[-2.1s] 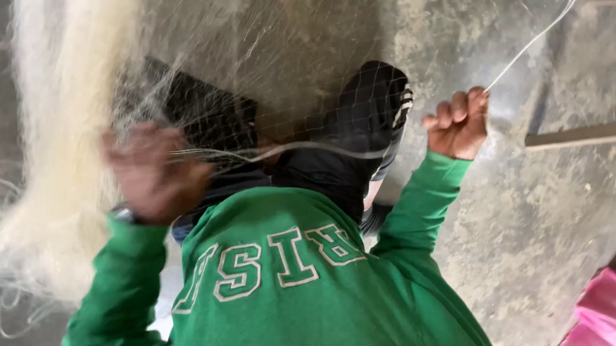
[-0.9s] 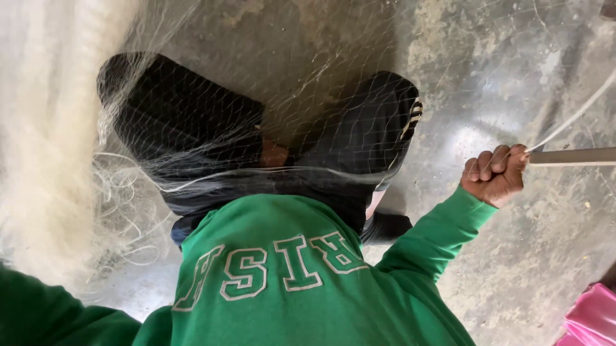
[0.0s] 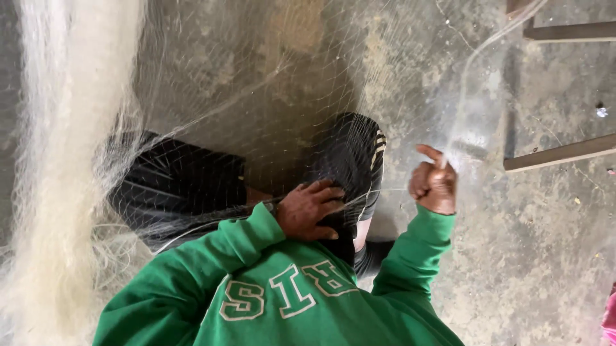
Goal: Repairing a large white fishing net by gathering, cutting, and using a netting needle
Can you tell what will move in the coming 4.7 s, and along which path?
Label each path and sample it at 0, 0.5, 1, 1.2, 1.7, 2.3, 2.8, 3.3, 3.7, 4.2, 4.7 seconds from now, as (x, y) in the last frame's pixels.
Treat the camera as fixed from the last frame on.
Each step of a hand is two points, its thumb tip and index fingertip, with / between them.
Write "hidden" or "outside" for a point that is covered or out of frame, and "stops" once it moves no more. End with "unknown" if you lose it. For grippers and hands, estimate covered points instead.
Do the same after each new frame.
white fishing net: (77, 144) (78, 128) (87, 121) (86, 121) (81, 134) (78, 138) (79, 141) (78, 162) (75, 177) (76, 164) (83, 136)
left hand: (340, 239)/(345, 204) (352, 264)/(363, 231) (317, 138)/(317, 120) (300, 142)/(290, 118) (312, 182)/(299, 137) (359, 194)/(364, 181) (299, 134)/(282, 109) (282, 174)/(252, 135) (286, 193)/(256, 150) (318, 224)/(305, 176) (302, 206)/(278, 165)
right hand: (440, 171)/(422, 149) (404, 162)/(394, 167) (424, 163)/(415, 172) (435, 165)/(425, 174) (435, 159)/(415, 145) (380, 142)/(373, 142) (442, 156)/(435, 155) (444, 154)/(448, 148) (431, 148)/(434, 136) (350, 153)/(353, 124) (444, 144)/(437, 145)

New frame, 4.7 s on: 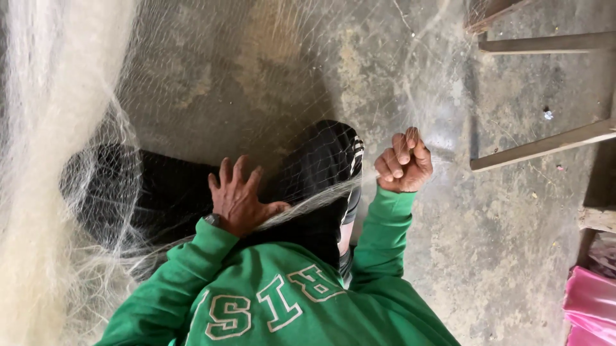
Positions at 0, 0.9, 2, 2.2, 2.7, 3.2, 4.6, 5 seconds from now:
white fishing net: (53, 144) (62, 121) (56, 134) (64, 139) (66, 141) (103, 153) (89, 166) (95, 172)
left hand: (288, 209)/(261, 170) (276, 211)/(262, 182) (272, 150)/(256, 123) (324, 219)/(324, 187) (324, 207)/(328, 184) (344, 224)/(343, 190) (297, 171)/(304, 158) (310, 197)/(305, 171)
right hand: (420, 143)/(414, 145) (435, 135)/(427, 135) (420, 152)/(412, 153) (404, 145)/(388, 129) (424, 152)/(416, 167) (376, 138)/(363, 126) (412, 149)/(403, 168) (379, 149)/(371, 137)

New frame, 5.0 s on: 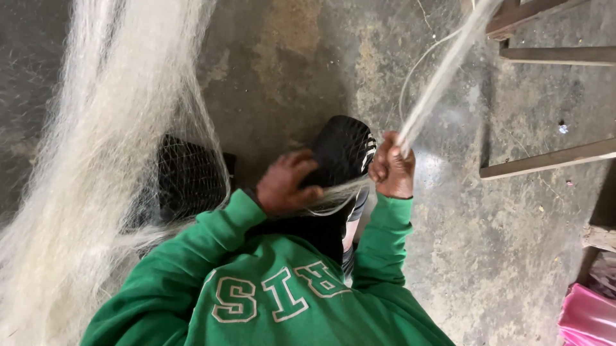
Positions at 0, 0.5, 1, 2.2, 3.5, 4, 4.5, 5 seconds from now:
white fishing net: (111, 149) (104, 154) (101, 156) (70, 192) (65, 183) (60, 169) (61, 167) (60, 172)
left hand: (320, 191)/(317, 165) (332, 202)/(345, 188) (332, 210)/(332, 186) outside/(4, 58) (309, 253)/(321, 224) (241, 113)/(223, 90) (280, 181)/(264, 148) (294, 195)/(277, 169)
right hand: (395, 148)/(387, 135) (402, 151)/(389, 168) (351, 153)/(349, 137) (456, 169)/(447, 184) (422, 157)/(396, 151) (441, 183)/(432, 196) (413, 153)/(405, 159) (409, 134)/(379, 141)

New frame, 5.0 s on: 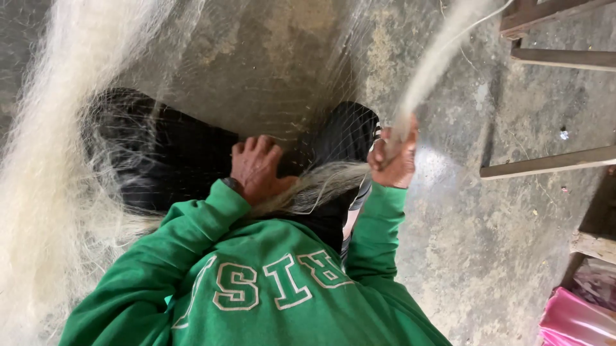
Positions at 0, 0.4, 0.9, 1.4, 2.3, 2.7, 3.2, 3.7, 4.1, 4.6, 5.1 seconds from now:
white fishing net: (53, 139) (50, 138) (54, 135) (51, 123) (53, 110) (62, 103) (69, 90) (86, 67) (108, 48) (99, 60) (97, 128)
left hand: (295, 182)/(280, 155) (317, 193)/(317, 180) (298, 156)/(287, 133) (323, 215)/(319, 188) (299, 208)/(294, 189) (291, 211)/(293, 203) (291, 202)/(293, 186) (248, 87)/(239, 89) (382, 105)/(392, 75) (338, 147)/(332, 122) (277, 77)/(272, 77)
right hand: (419, 127)/(388, 132) (370, 130)/(360, 143) (418, 153)/(397, 145) (372, 143)/(359, 133) (449, 127)/(439, 115) (373, 72)/(354, 46) (460, 94)/(441, 85) (483, 137)/(469, 142) (525, 172)/(512, 181) (515, 131)/(509, 140) (465, 140)/(458, 135)

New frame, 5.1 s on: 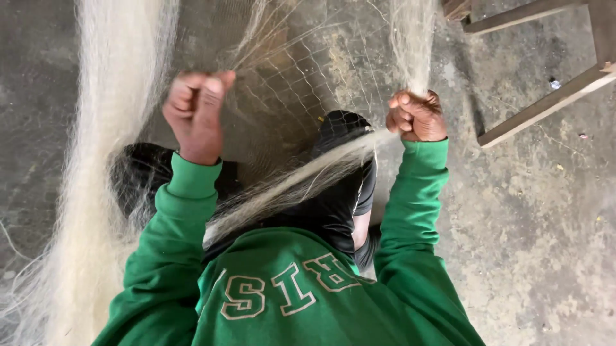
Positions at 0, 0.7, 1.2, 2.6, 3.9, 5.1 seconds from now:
white fishing net: (104, 144) (142, 60) (119, 42) (129, 22) (101, 67) (94, 73)
left hand: (216, 80)/(216, 83) (299, 59)/(289, 91) (305, 55)/(290, 80) (262, 24)/(269, 28) (217, 32)/(227, 32) (155, 28)/(168, 25)
right hand: (405, 99)/(398, 97) (422, 68)/(412, 75) (403, 43)/(394, 52) (361, 56)/(358, 55) (365, 156)/(365, 153) (271, 61)/(256, 40)

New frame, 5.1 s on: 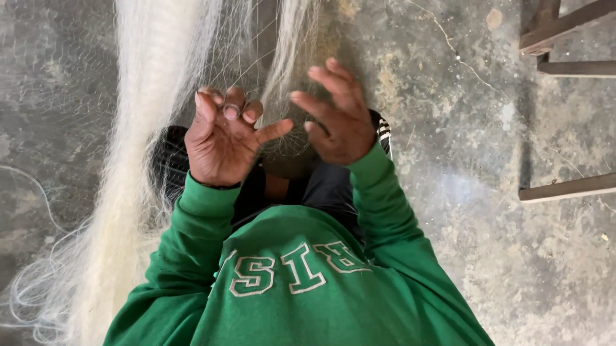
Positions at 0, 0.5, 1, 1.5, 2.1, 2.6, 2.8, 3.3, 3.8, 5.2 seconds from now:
white fishing net: (140, 149) (146, 142) (137, 143) (134, 140) (127, 142) (138, 137) (139, 140) (145, 137) (152, 123) (160, 135)
left hand: (202, 99)/(215, 101) (207, 87)/(216, 91) (171, 108)/(181, 99) (187, 117)/(196, 112) (211, 116)/(215, 106) (263, 104)/(247, 92) (254, 101)/(243, 89) (247, 97)/(241, 88) (242, 91)/(232, 88) (248, 96)/(234, 96)
right hand: (312, 125)/(300, 97) (328, 149)/(336, 145) (303, 162)/(309, 156) (315, 147)/(310, 130) (399, 158)/(400, 154) (390, 180)/(391, 173) (390, 187)/(391, 176) (383, 172)/(386, 160) (374, 162)/(381, 152) (382, 176)/(386, 166)

